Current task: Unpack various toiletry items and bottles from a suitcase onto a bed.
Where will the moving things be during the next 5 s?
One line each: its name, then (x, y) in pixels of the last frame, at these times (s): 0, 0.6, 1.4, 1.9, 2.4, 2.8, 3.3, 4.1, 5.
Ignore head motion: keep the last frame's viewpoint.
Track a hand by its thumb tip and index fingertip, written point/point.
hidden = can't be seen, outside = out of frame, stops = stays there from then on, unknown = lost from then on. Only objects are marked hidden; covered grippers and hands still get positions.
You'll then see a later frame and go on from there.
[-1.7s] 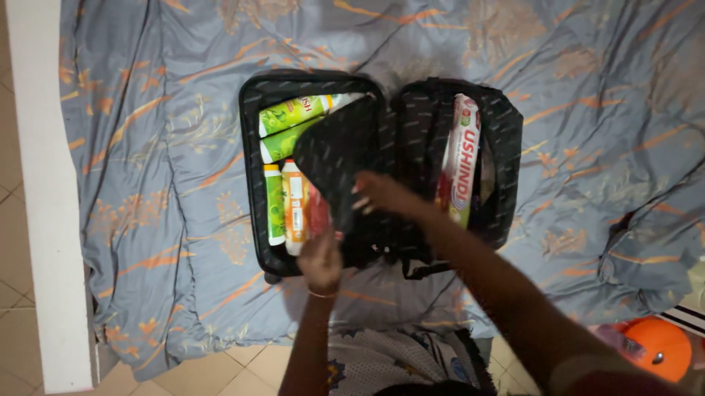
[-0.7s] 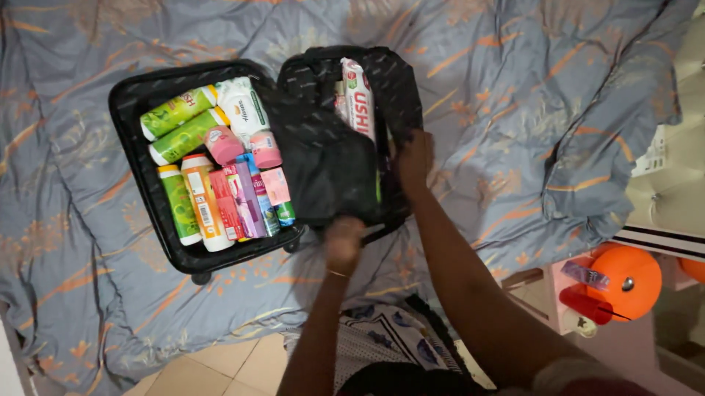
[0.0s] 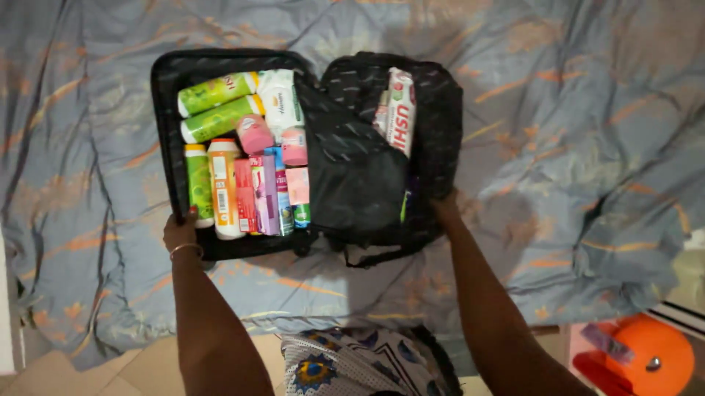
black suitcase: (308, 154) (318, 160) (363, 171) stops
purple toothpaste box: (264, 195) (264, 195) (312, 231) (258, 240) (224, 267) (224, 278) (171, 245) (31, 135) (30, 123)
red toothpaste box: (246, 196) (246, 196) (246, 196) (246, 196) (246, 196) (309, 219) (202, 228) (62, 136) (55, 122)
left hand: (196, 208)/(185, 215) (212, 229)/(212, 236) (281, 235)/(255, 233) (284, 226)/(287, 212) (240, 251)/(247, 232) (247, 258)/(246, 252) (206, 236)/(198, 222) (88, 168)/(60, 158) (158, 207)/(160, 201)
right hand: (427, 198)/(448, 182) (446, 187)/(468, 169) (328, 235)/(349, 214) (278, 248)/(294, 233) (315, 250)/(326, 231) (323, 239)/(338, 230) (236, 252)/(243, 223) (94, 166)/(92, 141) (181, 252)/(170, 237)

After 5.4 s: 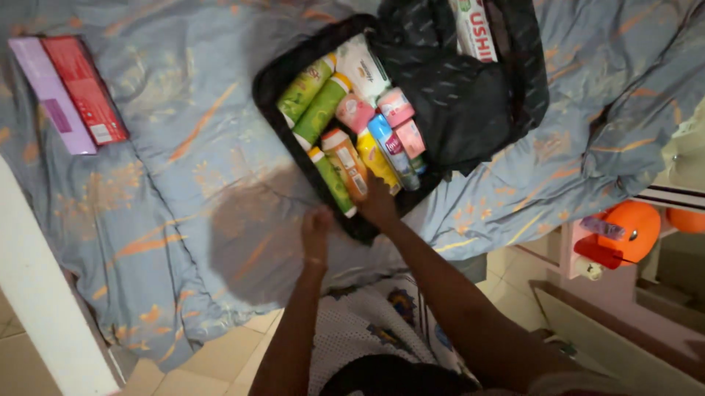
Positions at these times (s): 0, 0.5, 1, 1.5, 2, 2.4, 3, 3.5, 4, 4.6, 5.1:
orange and white bottle: (347, 167) (334, 168) (332, 168) (346, 190) (262, 203) (252, 229) (175, 230) (93, 227) (74, 224) (85, 229) (85, 229)
green bottle with yellow cap: (332, 183) (332, 183) (332, 183) (332, 183) (321, 183) (347, 180) (199, 208) (109, 209) (91, 217) (98, 217) (114, 211)
left hand: (323, 214)/(326, 214) (342, 192)/(338, 191) (340, 190)/(333, 186) (351, 202)/(337, 187) (277, 222)/(260, 206) (262, 245)/(251, 231) (188, 247)/(174, 235) (108, 244)/(92, 232) (117, 258)/(51, 267) (152, 240)/(111, 238) (157, 234)/(115, 229)
right hand: (352, 195)/(370, 167) (340, 192)/(362, 184) (348, 207)/(363, 185) (354, 249)/(367, 218) (334, 211)/(342, 184) (352, 199)/(358, 173) (224, 236)/(222, 197) (147, 236)/(132, 201) (133, 250)/(115, 207) (156, 248)/(130, 225) (320, 127)/(336, 116)

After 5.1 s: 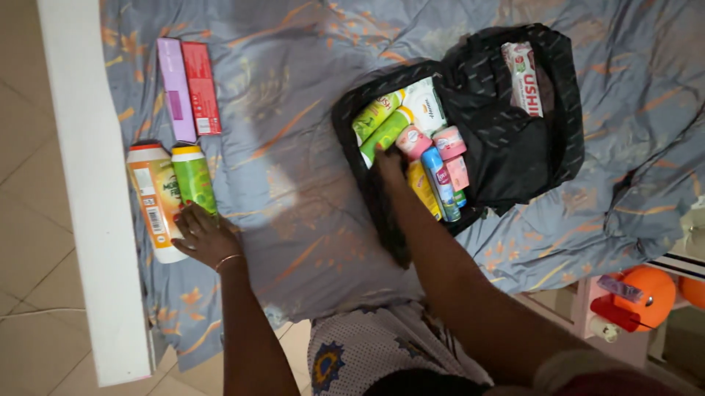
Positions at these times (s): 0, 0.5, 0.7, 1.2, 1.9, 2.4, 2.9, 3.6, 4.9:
green bottle with yellow cap: (386, 135) (392, 139) (379, 146) (311, 165) (290, 169) (283, 164) (278, 168) (234, 184) (221, 187)
green bottle with yellow cap: (377, 114) (377, 114) (377, 114) (377, 114) (384, 115) (339, 153) (311, 157) (262, 176) (251, 185)
left hand: (220, 215)/(190, 201) (243, 210)/(200, 201) (292, 182)/(278, 164) (314, 169)/(314, 165) (293, 175)/(288, 163) (285, 175)/(282, 161) (277, 180)/(274, 162) (238, 190)/(231, 188) (256, 196)/(216, 185)
right hand: (375, 144)/(389, 137) (386, 151)/(386, 140) (379, 167)/(375, 152) (372, 135)/(367, 134) (377, 115)/(378, 111) (347, 181)/(345, 153) (317, 189)/(325, 158) (279, 186)/(267, 173) (265, 197)/(261, 181)

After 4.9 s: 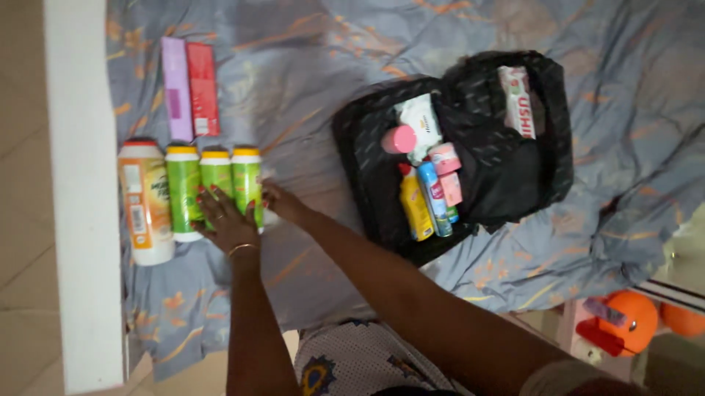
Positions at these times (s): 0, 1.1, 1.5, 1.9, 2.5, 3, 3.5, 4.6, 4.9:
green bottle with yellow cap: (218, 189) (254, 195) stops
green bottle with yellow cap: (248, 189) (291, 189) stops
pink jar: (399, 140) (425, 120) (421, 126) (370, 112) (272, 89) (270, 60) (261, 59) (287, 57) (293, 62)
pink jar: (444, 158) (467, 139) (462, 144) (459, 145) (330, 76) (301, 67) (289, 88) (294, 95) (296, 98)
white pack of wet wipes: (420, 125) (420, 125) (420, 125) (420, 125) (420, 125) (420, 125) (420, 125) (444, 133) (422, 138)
left hand: (252, 200)/(212, 188) (419, 137)/(422, 111) (413, 143)/(411, 114) (363, 130)/(351, 109) (273, 97)/(255, 64) (269, 72)/(255, 38) (247, 71)/(238, 45) (312, 95)/(280, 62) (396, 151)/(394, 131)
right hand: (261, 203)/(258, 187) (445, 152)/(470, 143) (434, 159)/(460, 141) (442, 151)/(452, 150) (314, 98)/(321, 61) (286, 94)/(296, 51) (281, 100)/(294, 74) (439, 132)/(457, 127) (428, 129)/(446, 128)

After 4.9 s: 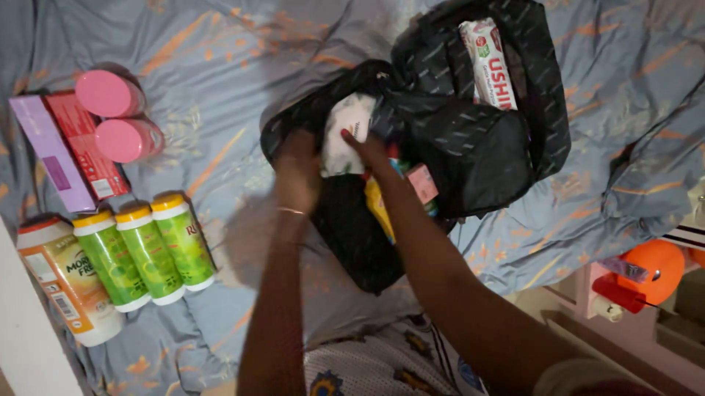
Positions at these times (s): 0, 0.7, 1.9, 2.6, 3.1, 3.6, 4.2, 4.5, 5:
white pack of wet wipes: (348, 134) (351, 176) (191, 103) (205, 122) stops
yellow toilet cleaner bottle: (379, 207) (379, 207) (379, 207) (379, 207) (372, 215) (364, 197) (362, 224) (343, 244) (338, 251)
dark green toilet cleaner bottle: hidden (422, 194) (422, 194) (422, 194) (422, 194) (422, 194) (405, 189) (377, 191) (393, 269)
blue air freshener can: (380, 186) (380, 186) (380, 186) (407, 197) (392, 199) (402, 156) (396, 166) stops
left hand: (315, 158)/(307, 135) (346, 199)/(335, 194) (304, 245)/(296, 230) (393, 243)/(381, 225) (361, 197)/(348, 192) (374, 205)/(360, 209) (361, 236)/(348, 235) (347, 261)/(330, 253) (332, 263)/(321, 247)
right hand: (353, 122)/(380, 115) (357, 203)/(356, 182) (226, 149)/(232, 111) (411, 212)/(435, 191) (382, 222)/(391, 196) (398, 180)/(413, 157) (375, 204)/(402, 179) (371, 196)/(390, 170) (391, 244)/(376, 228)

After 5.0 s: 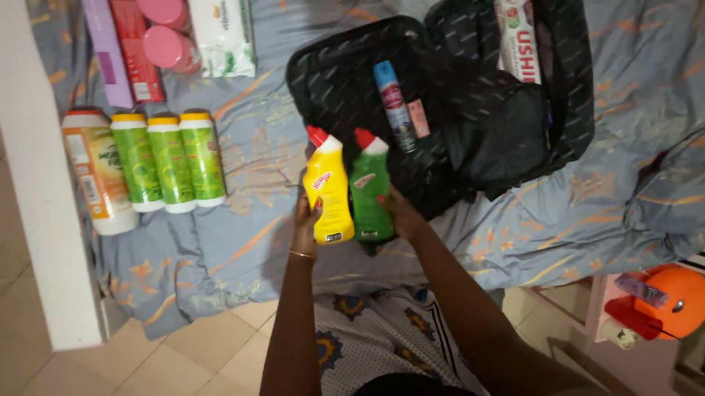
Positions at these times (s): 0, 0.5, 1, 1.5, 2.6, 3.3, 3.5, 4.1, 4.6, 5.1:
yellow toilet cleaner bottle: (328, 188) (244, 265) (164, 279) (163, 279) (152, 289) (149, 282) stops
dark green toilet cleaner bottle: (371, 188) (267, 267) (197, 279) (186, 268) (195, 267) (191, 263) stops
blue air freshener can: (394, 107) (394, 107) (394, 107) (394, 107) (394, 107) (401, 107) (396, 134) (351, 149) (265, 176) (215, 220)
small pink soap box: (419, 119) (419, 119) (419, 119) (419, 119) (419, 119) (419, 119) (419, 119) (425, 112) (347, 103) (218, 103)
left hand: (322, 204)/(315, 188) (237, 266)/(239, 261) (158, 284)/(149, 279) (158, 284)/(161, 282) (163, 261)/(132, 279) (272, 204)/(249, 190) (384, 171)/(371, 153) (362, 154)/(349, 144) (280, 175)/(260, 170) (229, 222)/(214, 218)
right hand: (381, 191)/(371, 179) (286, 258)/(275, 246) (210, 279)/(208, 265) (199, 269)/(203, 255) (205, 263)/(221, 249) (391, 140)/(422, 121) (382, 143)/(413, 122) (418, 125)/(431, 110) (367, 115)/(358, 106) (248, 107)/(247, 91)

